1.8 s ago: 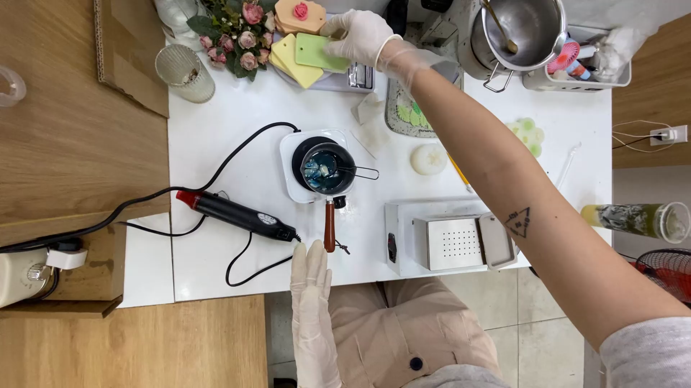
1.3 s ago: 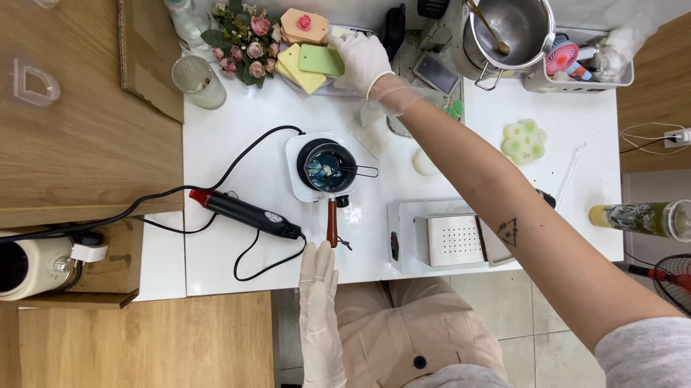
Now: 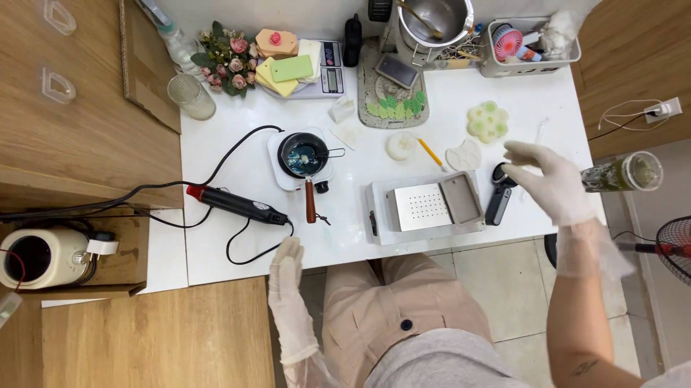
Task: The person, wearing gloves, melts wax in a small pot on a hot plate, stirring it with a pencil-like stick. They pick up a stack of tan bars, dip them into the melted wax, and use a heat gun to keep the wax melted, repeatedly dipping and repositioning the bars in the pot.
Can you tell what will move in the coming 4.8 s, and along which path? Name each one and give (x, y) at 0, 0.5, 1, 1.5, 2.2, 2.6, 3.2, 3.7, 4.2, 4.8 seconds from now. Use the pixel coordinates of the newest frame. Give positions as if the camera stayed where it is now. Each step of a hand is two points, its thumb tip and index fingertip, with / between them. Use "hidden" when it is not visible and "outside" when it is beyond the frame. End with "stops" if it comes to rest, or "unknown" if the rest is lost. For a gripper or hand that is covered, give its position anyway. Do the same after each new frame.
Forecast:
small steel pot with wooden handle: (304, 155) (297, 165) (302, 164) (301, 164) (300, 162) (300, 161) (303, 161) (305, 151) (297, 134) (297, 130)
metal wire stirrer: (330, 153) (330, 153) (308, 166) (305, 167) (307, 164) (313, 157) (323, 156) (315, 140) (294, 113) (295, 112)
left hand: (285, 260)/(288, 241) (290, 200)/(297, 197) (309, 196)/(320, 205) (307, 195)/(319, 206) (307, 194)/(318, 207) (304, 192)/(317, 205) (305, 199)/(317, 211) (303, 194)/(313, 208) (295, 181)/(301, 200) (291, 177)/(294, 197)
right hand: (498, 178)/(501, 149) (324, 167)/(333, 145) (319, 160)/(312, 153) (310, 152)/(311, 149) (317, 158)/(312, 151) (321, 143)/(313, 153) (325, 154)/(320, 155) (326, 158)/(318, 148) (312, 136)/(307, 126) (315, 138)/(313, 129)

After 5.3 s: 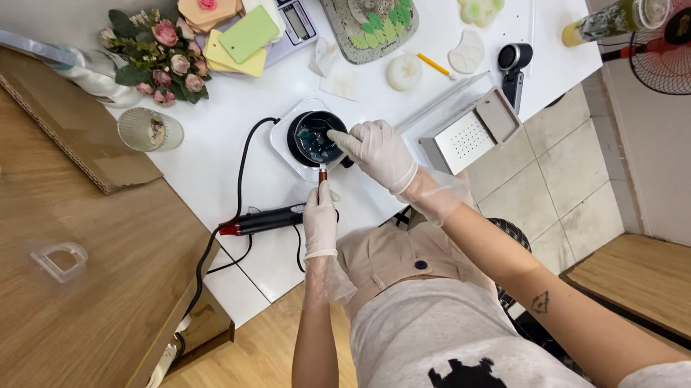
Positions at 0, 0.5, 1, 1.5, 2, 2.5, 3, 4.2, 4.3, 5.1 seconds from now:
small steel pot with wooden handle: (320, 139) (322, 140) (324, 142) (329, 143) (332, 143) stops
metal wire stirrer: (326, 137) (331, 133) (337, 142) (346, 147) (347, 145) (339, 149) (345, 147) (346, 150) (344, 143) (365, 141)
left hand: (326, 182)/(337, 200) (326, 185)/(337, 201) (327, 186)/(337, 202) (330, 187)/(342, 205) (333, 187)/(344, 206) (335, 187)/(345, 208) (335, 190)/(345, 209) (334, 189)/(345, 208) (336, 189)/(347, 206) (323, 206)/(292, 200)
right hand: (348, 146)/(337, 132) (351, 140)/(344, 130) (349, 144)/(341, 142) (359, 146)/(355, 142) (360, 153)/(355, 144) (357, 153)/(346, 144) (362, 151)/(353, 143) (360, 145)/(354, 147) (357, 143)/(351, 145) (259, 26)/outside

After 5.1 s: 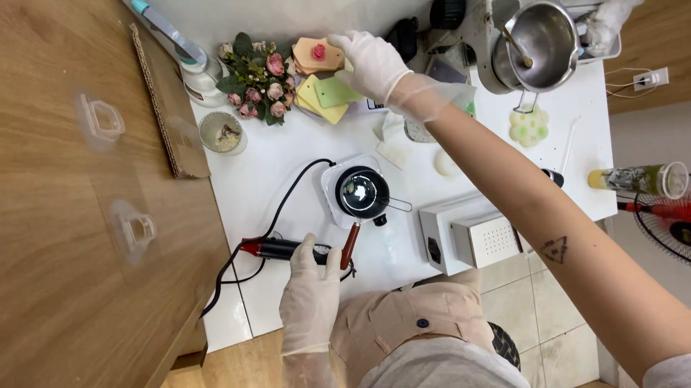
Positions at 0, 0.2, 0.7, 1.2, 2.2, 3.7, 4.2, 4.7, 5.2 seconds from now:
stack of peach wax tablets: (317, 56) (310, 57) (308, 58) (310, 57) (481, 257) (494, 310) (536, 309) (527, 308) (501, 322)
single tan wax tablet: hidden hidden hidden hidden (453, 253) (469, 304) (452, 311) (460, 315) (462, 312)
left hand: (336, 253)/(305, 235) (332, 241)/(307, 223) (333, 223)/(314, 209) (333, 224)/(324, 210) (477, 298)/(441, 202) (489, 319)/(473, 272) (439, 286)/(476, 267) (452, 297)/(470, 266) (461, 294)/(470, 263)
right hand: (340, 75)/(332, 39) (323, 70)/(314, 32) (329, 66)/(315, 40) (327, 67)/(312, 36) (473, 281)/(460, 214) (491, 288)/(475, 268) (558, 273)/(503, 272) (560, 280)/(506, 268) (506, 303)/(483, 278)

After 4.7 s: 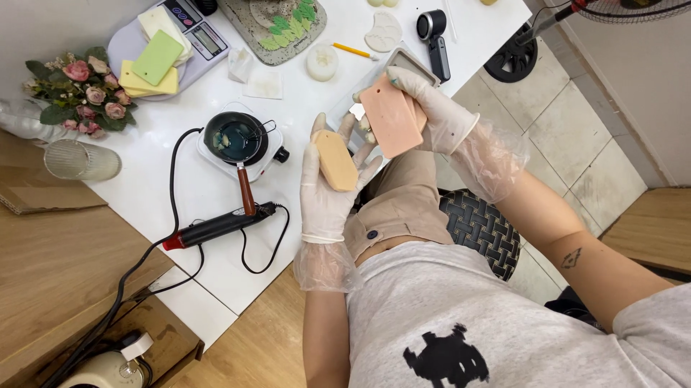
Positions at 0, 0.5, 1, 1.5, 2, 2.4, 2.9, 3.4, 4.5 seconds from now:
stack of peach wax tablets: (392, 116) (375, 143) (349, 154) (333, 160) (306, 169) (280, 190) (215, 198) (196, 181) (313, 143)
small pink wax rose: hidden hidden (379, 153) (372, 151) (370, 119) (323, 60) (191, 15) (163, 18) (161, 21)
left hand: (303, 146)/(321, 115) (316, 141)/(326, 115) (348, 154)/(324, 120) (308, 154)/(312, 120) (274, 167)/(280, 135) (247, 192)/(259, 155) (179, 209)/(187, 170) (155, 187)/(168, 160) (322, 141)/(276, 124)
right hand: (396, 70)/(366, 98) (361, 122)/(352, 121) (364, 127)/(349, 118) (366, 136)/(340, 120) (370, 110)/(354, 87) (316, 67)/(301, 46) (196, 24)/(175, 14) (172, 29)/(150, 19) (337, 184)/(298, 107)

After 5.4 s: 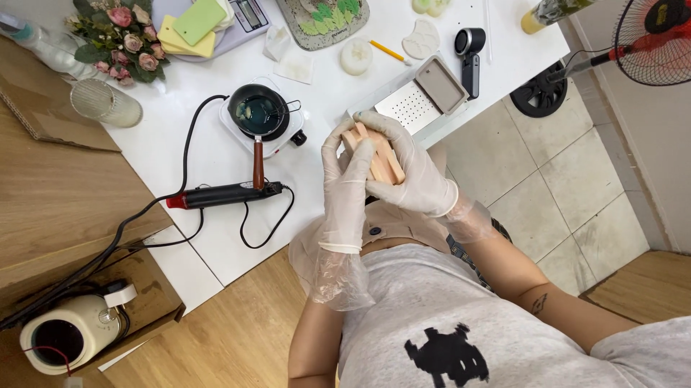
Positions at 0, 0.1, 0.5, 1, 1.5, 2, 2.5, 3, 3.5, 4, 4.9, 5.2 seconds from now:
stack of peach wax tablets: (375, 154) (375, 156) (380, 160) (377, 167) (385, 143) (367, 146) (345, 131) (356, 137) (355, 137) (349, 141) (363, 147) (366, 151)
single tan wax tablet: hidden hidden hidden hidden (355, 179) (330, 172) (263, 125) (258, 98) (260, 106) (263, 114) stops
left hand: (368, 146)/(349, 122) (364, 145)/(350, 125) (368, 148)/(359, 132) (361, 157)/(355, 142) (340, 140)/(350, 123) (341, 158)/(327, 131) (256, 125)/(238, 94) (255, 119)/(248, 100) (241, 87)/(211, 62) (308, 124)/(337, 109) (334, 124)/(348, 108) (346, 126)/(348, 108)
right hand: (366, 186)/(368, 117) (363, 182)/(366, 121) (371, 182)/(370, 129) (370, 190)/(366, 137) (386, 155)/(384, 106) (369, 158)/(368, 110) (346, 137)/(341, 101) (356, 144)/(351, 110) (356, 141)/(349, 109) (337, 160)/(338, 111) (358, 189)/(365, 95) (354, 196)/(353, 103)

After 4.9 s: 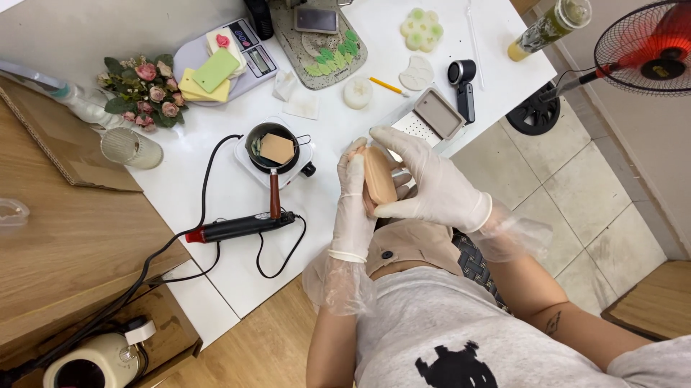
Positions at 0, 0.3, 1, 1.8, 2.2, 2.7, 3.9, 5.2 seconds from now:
stack of peach wax tablets: (378, 178) (381, 181) (382, 192) (388, 192) (387, 191) (387, 214) (201, 42) (187, 65)
left hand: (350, 159)/(360, 142) (361, 159)/(361, 142) (367, 165)/(368, 157) (362, 162)/(372, 158) (362, 162)/(373, 156) (393, 197)/(370, 156) (223, 180)/(243, 163) (198, 170)/(221, 161)
right hand: (377, 218)/(377, 131) (373, 225)/(366, 139) (379, 205)/(375, 150) (380, 219)/(378, 153) (377, 220)/(372, 153) (401, 210)/(375, 162) (193, 33)/(204, 30) (180, 55)/(197, 48)

